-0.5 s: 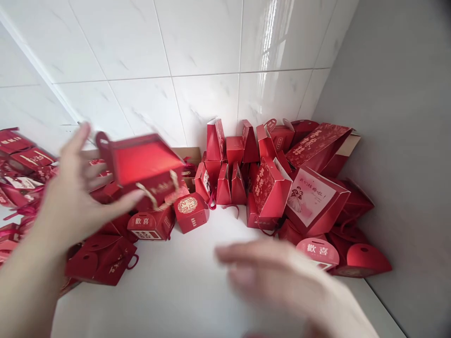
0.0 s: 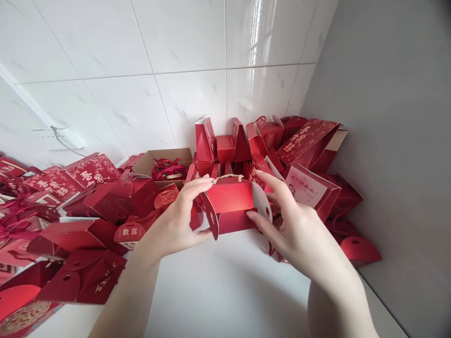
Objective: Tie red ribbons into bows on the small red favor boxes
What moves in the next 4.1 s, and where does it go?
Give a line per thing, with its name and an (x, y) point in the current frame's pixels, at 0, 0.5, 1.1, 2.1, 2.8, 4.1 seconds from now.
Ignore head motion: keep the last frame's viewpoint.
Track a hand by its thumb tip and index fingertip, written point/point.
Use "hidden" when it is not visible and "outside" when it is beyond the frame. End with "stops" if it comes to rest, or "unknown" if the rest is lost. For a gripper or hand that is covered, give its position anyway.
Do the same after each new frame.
red favor box with rope handle: (233, 207) (225, 213) (227, 216) (218, 218) (223, 235) (222, 233)
left hand: (213, 225)/(213, 185) (209, 226)/(214, 190) (204, 224)/(219, 195) (214, 234)/(218, 199) (210, 233)/(205, 238) (214, 226)/(221, 220)
right hand: (255, 214)/(253, 178) (242, 218)/(232, 198) (251, 195)/(246, 189) (233, 222)/(234, 229) (238, 224)/(226, 214) (226, 226)/(229, 234)

